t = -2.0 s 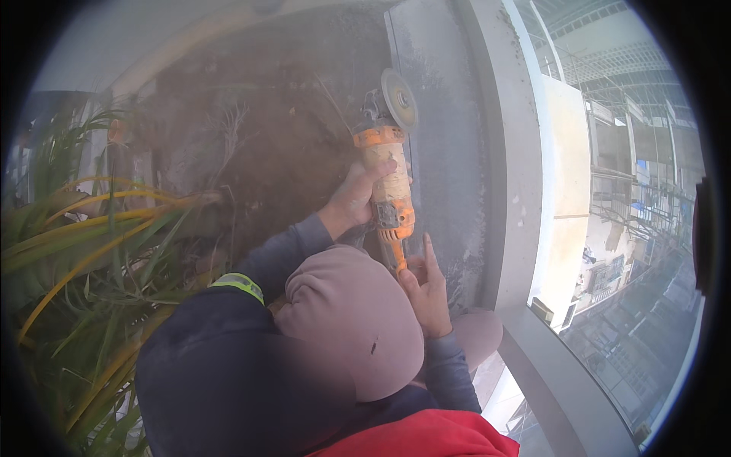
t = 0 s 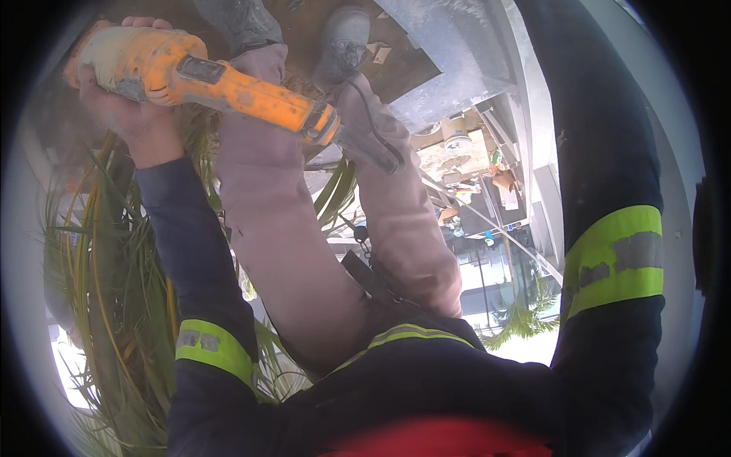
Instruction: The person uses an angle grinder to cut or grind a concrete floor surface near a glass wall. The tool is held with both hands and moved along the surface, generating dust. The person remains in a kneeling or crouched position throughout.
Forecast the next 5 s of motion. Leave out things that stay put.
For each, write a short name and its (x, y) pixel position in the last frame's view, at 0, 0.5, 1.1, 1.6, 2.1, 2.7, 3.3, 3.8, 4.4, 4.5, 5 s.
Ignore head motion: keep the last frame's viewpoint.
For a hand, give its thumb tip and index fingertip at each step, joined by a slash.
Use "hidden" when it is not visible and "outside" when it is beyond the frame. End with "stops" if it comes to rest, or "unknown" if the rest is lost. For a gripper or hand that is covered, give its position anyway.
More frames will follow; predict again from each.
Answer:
orange angle grinder: (183, 71) (219, 40) (261, 39) (264, 4) outside outside outside outside stops
left hand: (79, 85)/(121, 31) (128, 4)/outside (170, 1)/outside outside outside outside outside outside outside outside outside

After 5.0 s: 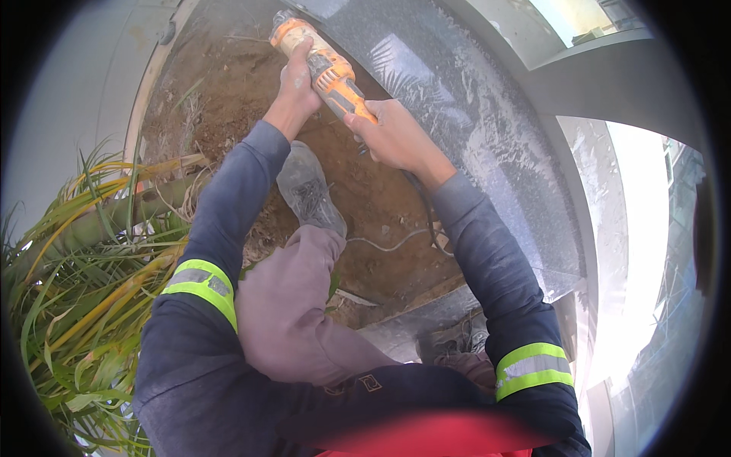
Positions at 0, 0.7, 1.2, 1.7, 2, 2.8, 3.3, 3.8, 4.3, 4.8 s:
orange angle grinder: (327, 69) (317, 65) (326, 72) (332, 83) (327, 72) (331, 74) (338, 87) (330, 71) (334, 79) (342, 92)
left hand: (305, 42)/(324, 49) (299, 39)/(311, 43) (309, 47)/(322, 52) (315, 53)/(327, 59) (310, 46)/(323, 53) (314, 48)/(325, 53) (319, 56)/(333, 61) (312, 46)/(323, 53) (316, 51)/(326, 59) (324, 61)/(335, 68)
right hand: (349, 118)/(362, 129) (339, 110)/(350, 125) (352, 127)/(364, 139) (359, 136)/(368, 149) (353, 125)/(364, 141) (357, 127)/(365, 143) (364, 141)/(373, 158) (354, 120)/(363, 137) (360, 131)/(368, 148) (370, 150)/(376, 165)

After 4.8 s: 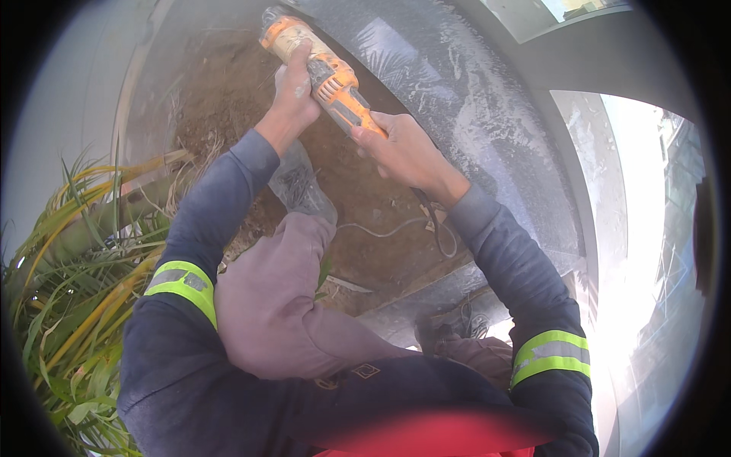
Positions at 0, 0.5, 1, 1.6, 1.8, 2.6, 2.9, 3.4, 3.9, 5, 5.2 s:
orange angle grinder: (326, 73) (317, 59) (328, 75) (333, 80) (328, 74) (333, 75) (329, 67) (334, 78) stops
left hand: (306, 43)/(318, 50) (297, 33)/(310, 39) (307, 45)/(319, 50) (312, 46)/(327, 54) (309, 44)/(320, 51) (314, 44)/(326, 52) (310, 38)/(321, 45) (317, 47)/(328, 54) (317, 53)/(330, 58) (320, 53)/(332, 59) (322, 55)/(337, 59)
right hand: (356, 131)/(363, 147) (344, 109)/(352, 124) (356, 129)/(365, 144) (364, 137)/(364, 145) (359, 130)/(365, 143) (364, 130)/(369, 143) (356, 116)/(358, 126) (365, 132)/(367, 143) (371, 145)/(368, 141) (371, 142)/(369, 142) (370, 137)/(368, 138)

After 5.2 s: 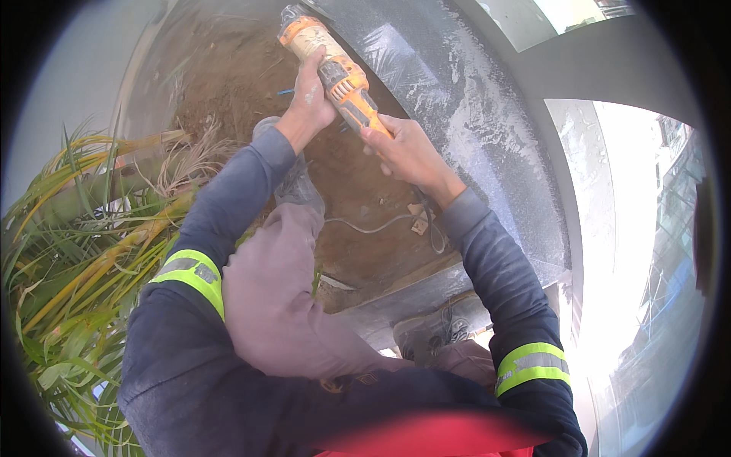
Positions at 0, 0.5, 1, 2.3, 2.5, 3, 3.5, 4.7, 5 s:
orange angle grinder: (338, 75) (339, 75) (341, 78) (345, 85) (346, 86) (342, 79) (344, 81) (354, 103) (348, 90)
left hand: (325, 49)/(339, 55) (330, 50)/(337, 56) (329, 53)/(340, 60) (335, 57)/(347, 65) (334, 59)/(346, 65) (328, 51)/(343, 59) (331, 53)/(345, 60) (340, 72)/(351, 79) (334, 63)/(348, 71)
right hand: (363, 131)/(361, 133) (364, 133)/(366, 139) (369, 134)/(368, 143) (371, 143)/(367, 143) (371, 145)/(367, 141) (367, 134)/(363, 137) (369, 137)/(368, 145) (380, 164)/(378, 166) (373, 150)/(373, 157)

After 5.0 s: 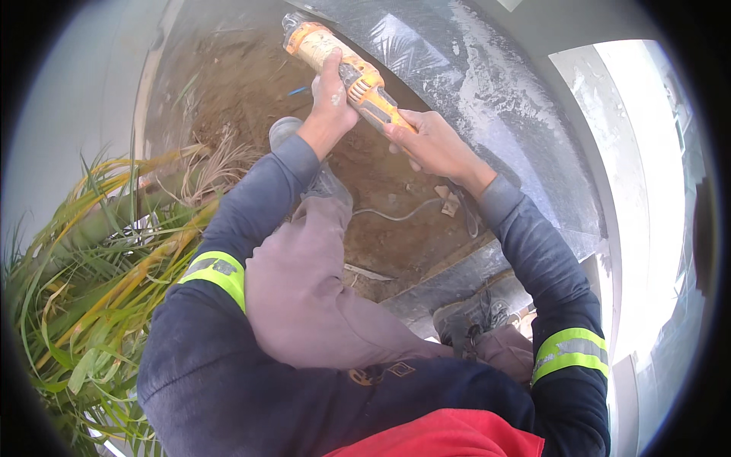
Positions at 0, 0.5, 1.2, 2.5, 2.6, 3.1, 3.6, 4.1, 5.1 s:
orange angle grinder: (353, 75) (365, 84) (362, 82) (360, 75) (363, 76) (364, 80) (370, 90) (365, 82) (375, 94)
left hand: (335, 52)/(351, 58) (347, 59)/(359, 63) (343, 56)/(356, 62) (344, 51)/(357, 58) (345, 51)/(358, 58) (343, 54)/(361, 60) (356, 63)/(365, 68) (346, 55)/(363, 62) (359, 68)/(368, 73)
right hand: (387, 129)/(389, 136) (399, 139)/(394, 132) (396, 137)/(394, 137) (395, 127)/(392, 131) (396, 128)/(393, 134) (398, 136)/(400, 144) (406, 147)/(406, 155) (399, 135)/(401, 145) (410, 153)/(408, 157)

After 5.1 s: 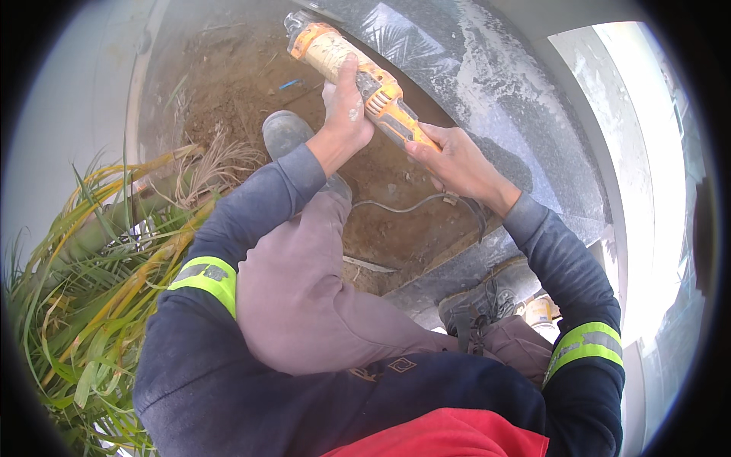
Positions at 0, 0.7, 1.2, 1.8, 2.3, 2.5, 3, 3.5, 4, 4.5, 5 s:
orange angle grinder: (369, 86) (370, 88) (365, 76) (368, 79) (376, 92) (371, 82) (379, 97) (370, 81) (378, 94) (373, 85) (384, 102)
left hand: (351, 59)/(361, 64) (348, 61)/(368, 65) (344, 51)/(363, 56) (350, 53)/(363, 59) (353, 63)/(373, 68) (350, 54)/(368, 60) (356, 66)/(376, 72) (349, 55)/(371, 61) (359, 65)/(377, 71) (350, 58)/(371, 64) (362, 71)/(386, 79)
right hand: (408, 146)/(407, 150) (411, 149)/(409, 152) (404, 132)/(400, 132) (405, 134)/(401, 136) (413, 151)/(408, 144) (408, 138)/(404, 139) (418, 158)/(417, 161) (406, 140)/(410, 149) (410, 166)/(427, 169) (402, 164)/(422, 139) (428, 184)/(441, 164)

